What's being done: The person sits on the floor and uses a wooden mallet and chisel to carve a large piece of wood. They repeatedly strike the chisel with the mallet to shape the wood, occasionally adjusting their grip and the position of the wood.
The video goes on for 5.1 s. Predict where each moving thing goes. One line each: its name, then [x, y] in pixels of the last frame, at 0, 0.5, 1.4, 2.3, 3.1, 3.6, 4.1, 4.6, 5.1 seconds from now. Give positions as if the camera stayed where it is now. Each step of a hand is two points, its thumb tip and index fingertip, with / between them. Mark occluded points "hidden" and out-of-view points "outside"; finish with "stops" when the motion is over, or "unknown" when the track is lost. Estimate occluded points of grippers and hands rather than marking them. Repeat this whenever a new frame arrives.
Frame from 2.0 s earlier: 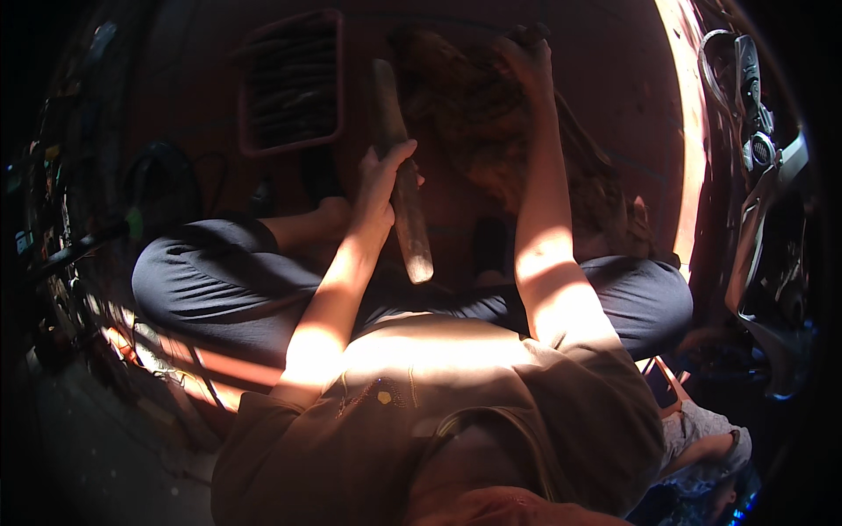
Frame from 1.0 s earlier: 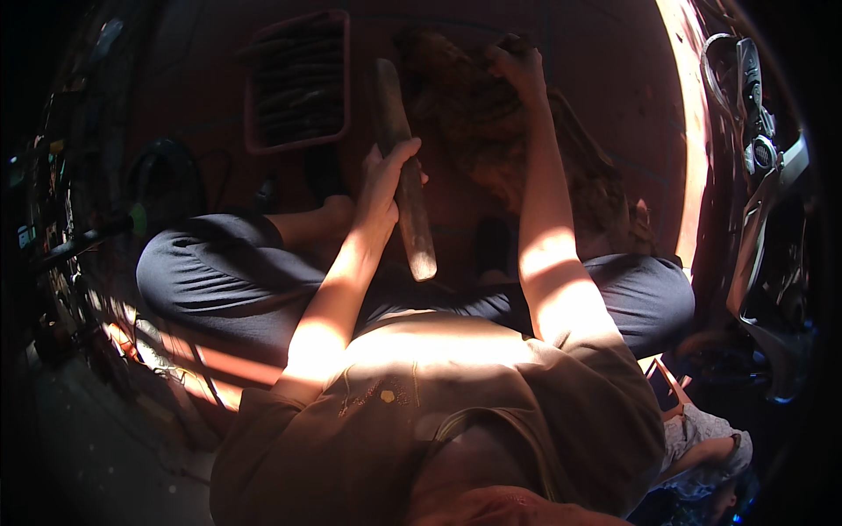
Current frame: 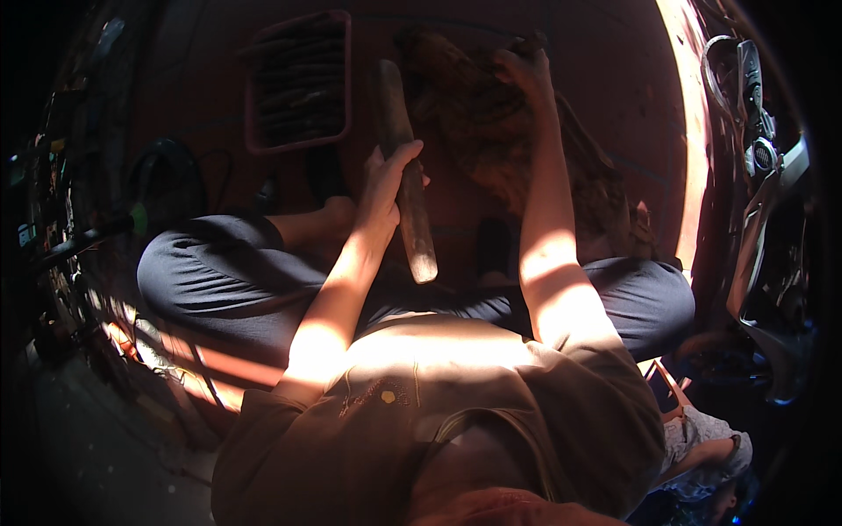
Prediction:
wooden mallet stick: [407, 171] [407, 169] [414, 169] [410, 184] [417, 174] [410, 178] [399, 183] [403, 188] [414, 178]
wood-handled chisel: [522, 50] [526, 50] [519, 49] [527, 50] [526, 44] [534, 46] [515, 38] [558, 13] [592, 51]
left hand: [420, 142]/[411, 144] [419, 143]/[410, 145] [422, 145]/[413, 147] [424, 152]/[414, 153] [426, 147]/[416, 147] [425, 144]/[415, 146] [430, 151]/[417, 149] [431, 162]/[414, 156] [419, 166]/[397, 151]
right hand: [497, 53]/[501, 57] [500, 56]/[504, 60] [493, 53]/[497, 57] [503, 54]/[512, 54] [500, 46]/[502, 56] [506, 44]/[521, 46] [480, 41]/[484, 37] [543, 42]/[547, 37] [558, 59]/[562, 53]

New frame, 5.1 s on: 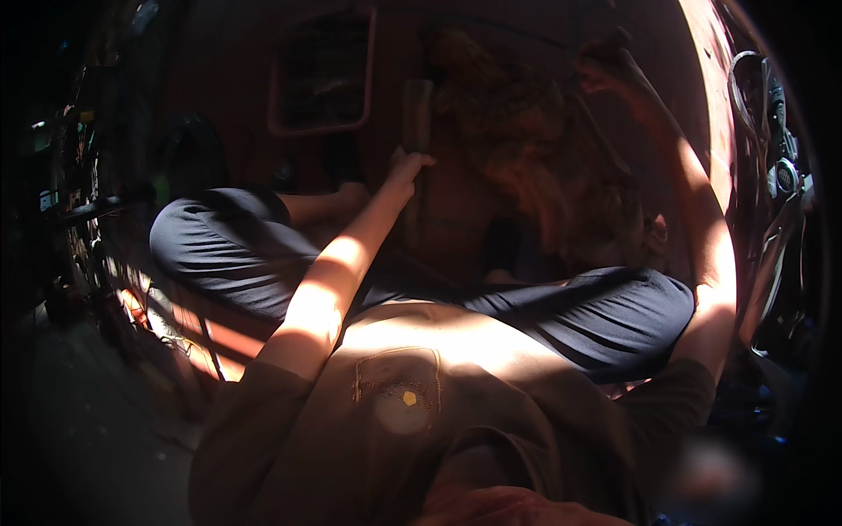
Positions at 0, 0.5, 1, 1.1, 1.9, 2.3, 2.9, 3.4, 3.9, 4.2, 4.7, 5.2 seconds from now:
wood-handled chisel: [604, 49] [572, 45] [563, 42] [563, 49] [434, 31] [421, 40] [419, 43] [423, 44] [437, 74] [443, 83] [433, 91] [453, 103]
left hand: [434, 159]/[415, 143] [428, 159]/[412, 148] [420, 153]/[402, 139] [431, 133]/[415, 115] [449, 35]/[446, 32] [443, 41]/[439, 40] [440, 45]/[441, 48] [439, 45]/[439, 47] [461, 77]/[457, 76] [464, 79]/[457, 79] [456, 78]/[452, 81] [472, 92]/[467, 98]
right hand: [569, 56]/[575, 51] [558, 65]/[556, 61] [543, 62]/[540, 56] [539, 64]/[537, 53] [511, 14]/[511, 9] [553, 53]/[556, 51] [539, 68]/[543, 67] stops

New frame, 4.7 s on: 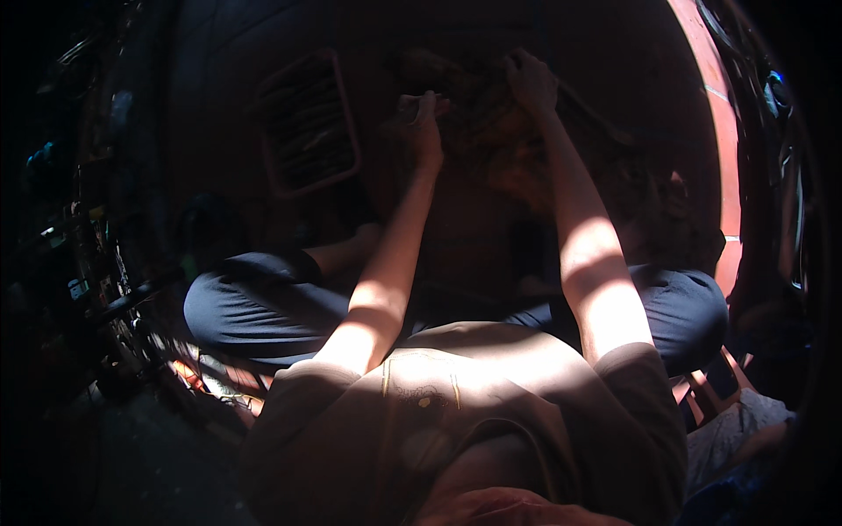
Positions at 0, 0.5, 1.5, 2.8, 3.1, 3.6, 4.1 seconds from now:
wood-handled chisel: [413, 113] [435, 118] [402, 122] [400, 118] [420, 123] [405, 116] [413, 109]
left hand: [430, 93]/[428, 98] [450, 102]/[447, 109] [415, 97]/[414, 103] [414, 97]/[416, 103] [440, 101]/[438, 109] [428, 98]/[428, 105] [436, 96]/[433, 100]

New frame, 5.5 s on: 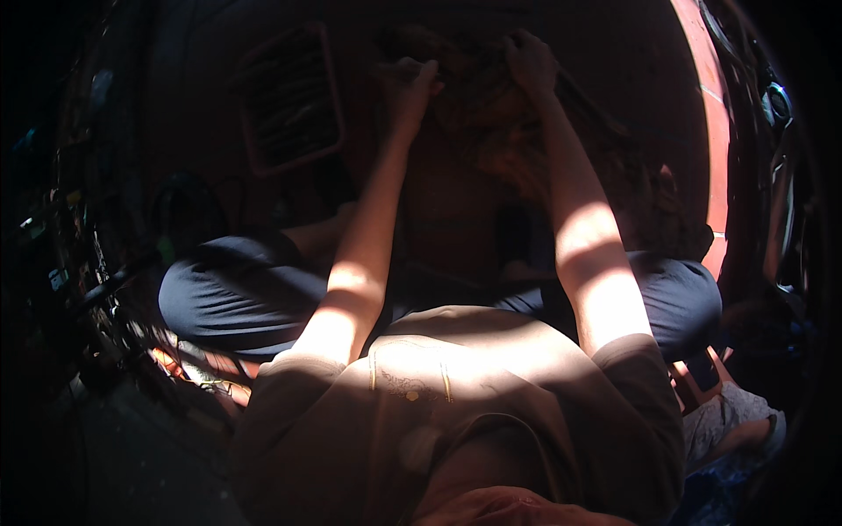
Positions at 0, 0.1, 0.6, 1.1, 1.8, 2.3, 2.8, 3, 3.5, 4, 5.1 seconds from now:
wood-handled chisel: [404, 72] [416, 74] [422, 79] [409, 82] [396, 85] [423, 96] [400, 102] [417, 101] [403, 106] [403, 106] [419, 87]
left hand: [435, 65]/[430, 71] [448, 72]/[439, 76] [452, 74]/[440, 80] [436, 74]/[431, 84] [411, 70]/[414, 74] [443, 97]/[441, 98] [427, 93]/[426, 95] [436, 96]/[434, 99] [431, 93]/[430, 96] [428, 95]/[429, 97] [443, 82]/[439, 86]

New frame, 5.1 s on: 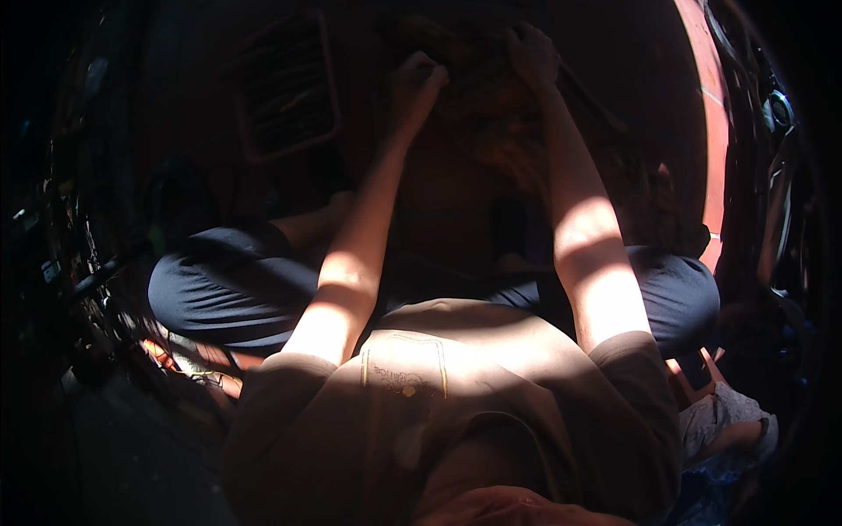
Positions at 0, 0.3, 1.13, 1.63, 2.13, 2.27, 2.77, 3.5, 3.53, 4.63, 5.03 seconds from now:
wood-handled chisel: [416, 75] [403, 56] [392, 50] [371, 65] [373, 66] [364, 66] [347, 61] [261, 69] [252, 67] [448, 8] [373, 38]
left hand: [441, 70]/[436, 75] [429, 52]/[428, 60] [417, 48]/[415, 52] [395, 55]/[398, 57] [392, 56]/[395, 57] [380, 54]/[384, 55] [359, 47]/[362, 47] [295, 39]/[306, 45] [287, 37]/[299, 43] [483, 3]/[483, 13] [403, 23]/[409, 28]
right hand: [506, 29]/[512, 27] [503, 30]/[509, 26] [506, 28]/[510, 25] [517, 27]/[525, 25] [524, 27]/[530, 25] [529, 25]/[535, 24] [515, 45]/[518, 36] [489, 57]/[493, 42] [484, 57]/[488, 41] [502, 74]/[506, 55] [568, 90]/[573, 79]

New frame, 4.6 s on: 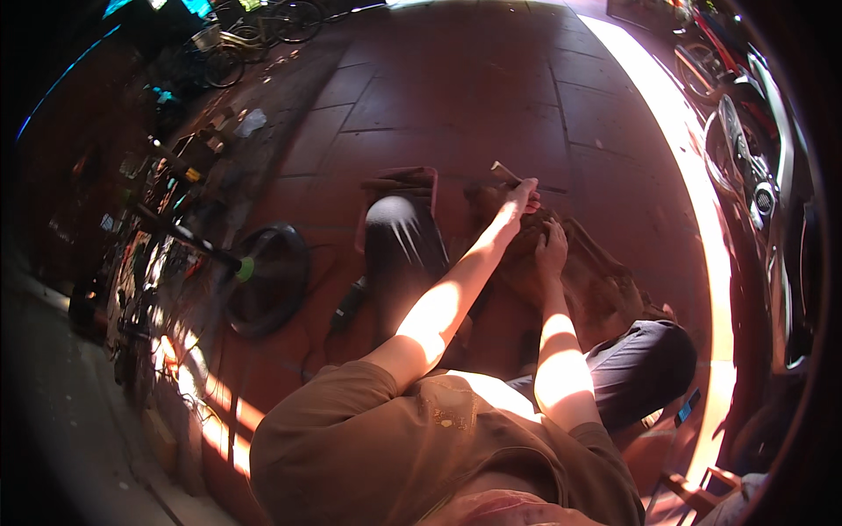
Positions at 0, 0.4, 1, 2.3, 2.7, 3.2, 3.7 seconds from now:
wood-handled chisel: [514, 179] [471, 195] [483, 205] [542, 237] [542, 242] [530, 234] [530, 235]
left hand: [531, 176]/[532, 184] [489, 189]/[492, 194] [502, 203]/[503, 204] [559, 236]/[558, 233] [556, 239]/[556, 236] [552, 238]/[551, 238] [549, 243]/[547, 244]
right hand: [542, 233]/[546, 220] [585, 245]/[588, 236] [599, 253]/[600, 244] [621, 269]/[624, 267] stops

